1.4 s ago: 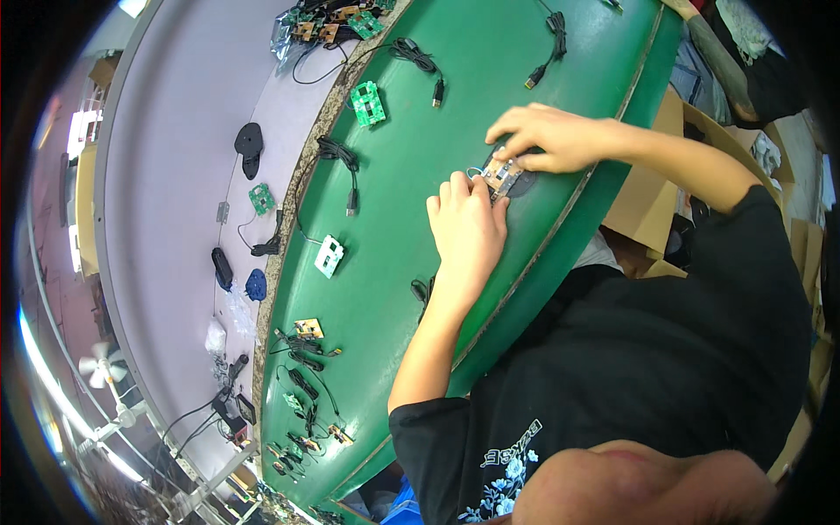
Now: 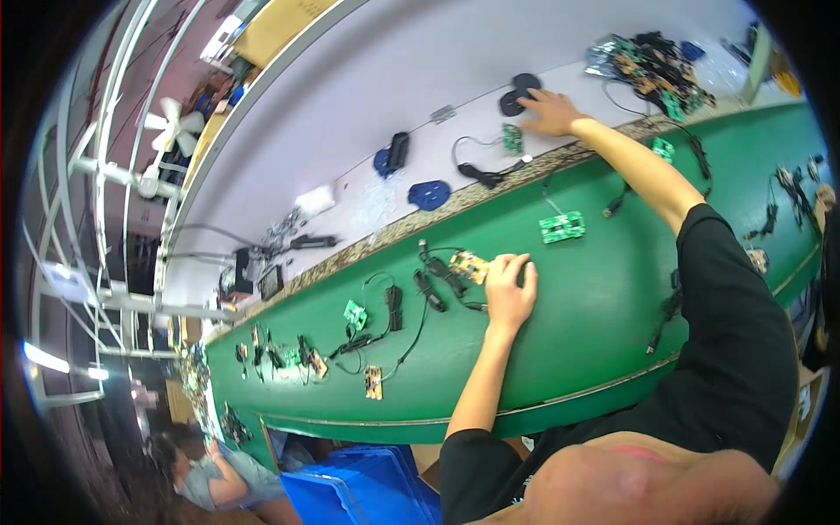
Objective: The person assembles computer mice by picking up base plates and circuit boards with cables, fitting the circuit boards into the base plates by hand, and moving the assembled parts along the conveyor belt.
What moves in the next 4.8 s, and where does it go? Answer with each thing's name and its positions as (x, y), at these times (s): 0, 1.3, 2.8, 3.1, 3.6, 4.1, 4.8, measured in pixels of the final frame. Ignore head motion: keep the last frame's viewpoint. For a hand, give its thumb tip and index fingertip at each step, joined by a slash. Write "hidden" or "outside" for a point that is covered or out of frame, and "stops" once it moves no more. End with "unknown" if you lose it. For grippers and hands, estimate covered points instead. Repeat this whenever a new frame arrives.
black oval mouse base plate: (516, 101) (587, 290) (583, 302) (610, 302) (608, 304) (609, 299) (640, 319)
mouse circuit board with USB cable: (663, 150) (663, 150) (663, 150) (663, 150) (663, 150) (663, 150) (750, 105)
small clear plastic lens: hidden hidden (641, 282) (668, 283) (619, 297) (637, 298) (637, 298)
left hand: (531, 265)/(525, 256) (586, 327)/(588, 292) (577, 321)/(572, 278) (603, 322)/(603, 275) (600, 321)/(598, 278) (601, 320)/(599, 276) (630, 284)/(610, 231)
right hand: (523, 124)/(520, 99) (459, 215)/(465, 208) (632, 276)/(630, 277) (665, 287)/(667, 280) (618, 303)/(618, 297) (655, 189)/(672, 159) (768, 136)/(745, 129)

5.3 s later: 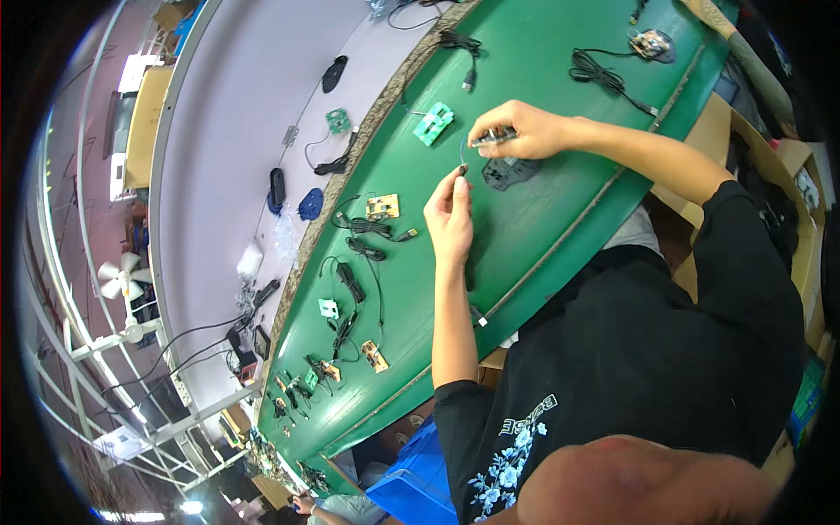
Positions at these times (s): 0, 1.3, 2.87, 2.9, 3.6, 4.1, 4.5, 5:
black oval mouse base plate: (511, 169) (516, 158) (525, 143) (525, 142) (513, 140) (520, 150) (528, 146) (536, 146)
mouse circuit board with USB cable: (493, 136) (503, 133) (477, 144) (478, 143) (466, 129) (478, 128) (480, 128) (495, 135)
left hand: (461, 179)/(466, 172) (491, 204)/(485, 187) (502, 173)/(498, 153) (503, 171)/(499, 151) (496, 174)/(489, 153) (506, 174)/(500, 154) stops
right hand: (484, 155)/(476, 145) (494, 148)/(479, 133) (497, 156)/(478, 135) (496, 154)/(478, 133) (470, 89)/(464, 75) (534, 150)/(528, 142) (498, 142)/(471, 117) (513, 141)/(485, 127)

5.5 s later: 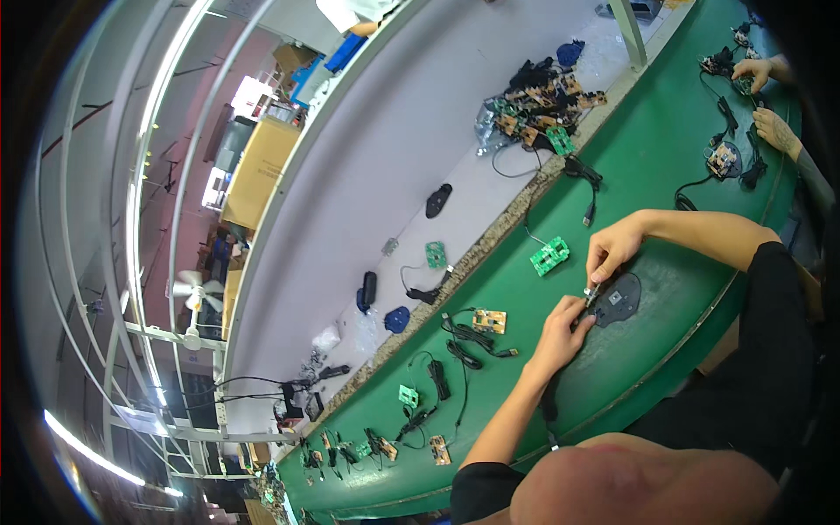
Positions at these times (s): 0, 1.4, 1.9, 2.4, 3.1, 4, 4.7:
black oval mouse base plate: (614, 301) (609, 304) (622, 299) (600, 333) (579, 345) (586, 341) (586, 350)
mouse circuit board with USB cable: (593, 290) (601, 302) (615, 294) (592, 329) (574, 342) (578, 341) (578, 350)
left hand: (592, 318)/(588, 299) (591, 314)/(593, 292) (611, 311)/(597, 300) (584, 337)/(580, 315) (568, 356)/(559, 330) (574, 366)/(567, 339) (580, 362)/(569, 338)
right hand: (595, 284)/(592, 291) (622, 312)/(611, 299) (629, 295)/(616, 280) (615, 325)/(605, 309) (602, 337)/(586, 323) (606, 343)/(592, 337) (595, 337)/(591, 323)

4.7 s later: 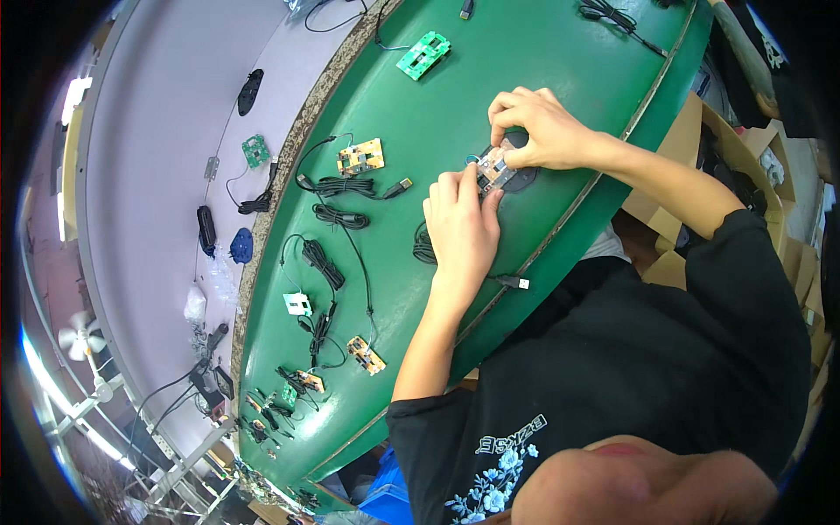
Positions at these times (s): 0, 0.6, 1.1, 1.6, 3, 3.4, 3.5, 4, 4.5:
black oval mouse base plate: (505, 167) (496, 179) hidden hidden (613, 63) stops
mouse circuit board with USB cable: (493, 169) (486, 179) hidden hidden (604, 59) stops
black oval mouse base plate: (249, 92) (249, 92) (249, 92) (261, 124) (432, 288) (435, 247) (438, 245) (433, 257) (435, 256)
mouse circuit board with USB cable: (360, 156) (360, 156) (360, 156) (360, 156) (360, 156) (360, 156) (360, 156) (360, 156) (393, 121)
small clear plastic lens: hidden hidden hidden hidden (437, 226) (473, 156) (460, 180) (435, 249) (445, 234)
left hand: (497, 192)/(473, 165) (482, 201)/(446, 175) (362, 289)/(341, 286) (366, 287)/(339, 283) (448, 300)/(420, 270) (442, 274)/(407, 238) (437, 273)/(405, 243) (439, 269)/(410, 245) (428, 257)/(397, 232)
right hand: (506, 159)/(495, 144) (501, 182)/(475, 156) (312, 84)/(298, 72) (247, 109)/(242, 109) (455, 230)/(450, 224) (486, 151)/(484, 143) (472, 174)/(470, 166) (446, 237)/(439, 229) (415, 131)/(396, 110)

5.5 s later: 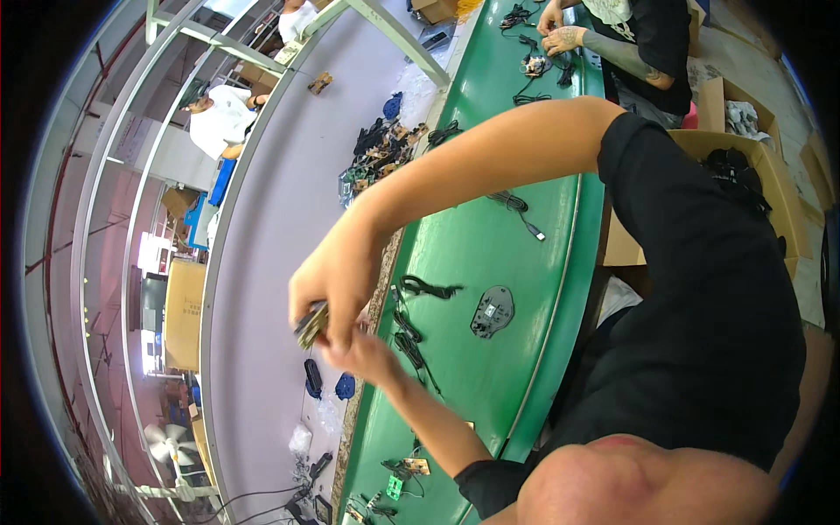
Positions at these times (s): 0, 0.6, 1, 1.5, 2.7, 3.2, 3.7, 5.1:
black oval mouse base plate: (492, 312) (492, 312) (492, 312) (492, 314) (500, 299) (500, 295) (499, 296) (503, 288)
mouse circuit board with USB cable: (311, 324) (467, 278) (470, 297) (472, 297) (471, 302) (458, 297) (494, 296) (498, 291)
left hand: (328, 313)/(335, 309) (457, 336)/(453, 333) (476, 340)/(471, 336) (481, 346)/(477, 332) (486, 324)/(483, 314) (487, 321)/(482, 303) (488, 319)/(481, 301) (502, 309)/(484, 294)
right hand: (340, 356)/(342, 339) (464, 300)/(459, 295) (466, 312)/(461, 305) (467, 313)/(461, 305) (477, 299)/(472, 295) (470, 311)/(449, 298) (510, 300)/(496, 294) (510, 279)/(495, 275)

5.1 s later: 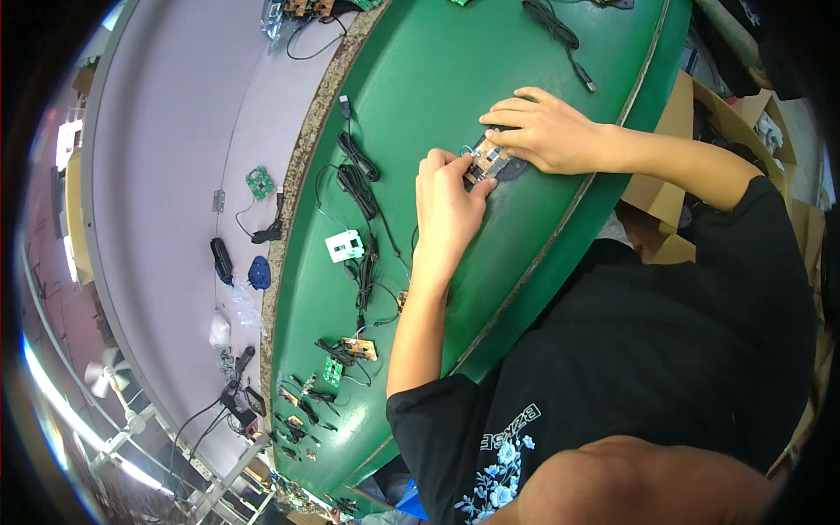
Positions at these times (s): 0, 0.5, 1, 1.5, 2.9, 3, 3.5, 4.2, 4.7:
black oval mouse base plate: (500, 160) (496, 153) (517, 161) (519, 160) (584, 59) stops
mouse circuit board with USB cable: (488, 159) (486, 152) (506, 161) (506, 158) (577, 55) stops
bunch of black mouse base plates: hidden hidden hidden hidden hidden hidden hidden (712, 185) (701, 251)
left hand: (490, 184)/(470, 158) (487, 180)/(467, 153) (505, 191)/(485, 166) (511, 189)/(489, 160) (369, 253)/(342, 232) (547, 224)/(553, 184) (569, 226)/(568, 188) (578, 233)/(575, 195) (579, 236)/(581, 201)
right hand: (510, 150)/(491, 139) (499, 148)/(501, 136) (516, 171)/(497, 142) (529, 193)/(512, 156) (477, 299)/(456, 291) (475, 310)/(460, 299) (710, 183)/(724, 151) (710, 211)/(716, 182) (696, 279)/(695, 250)

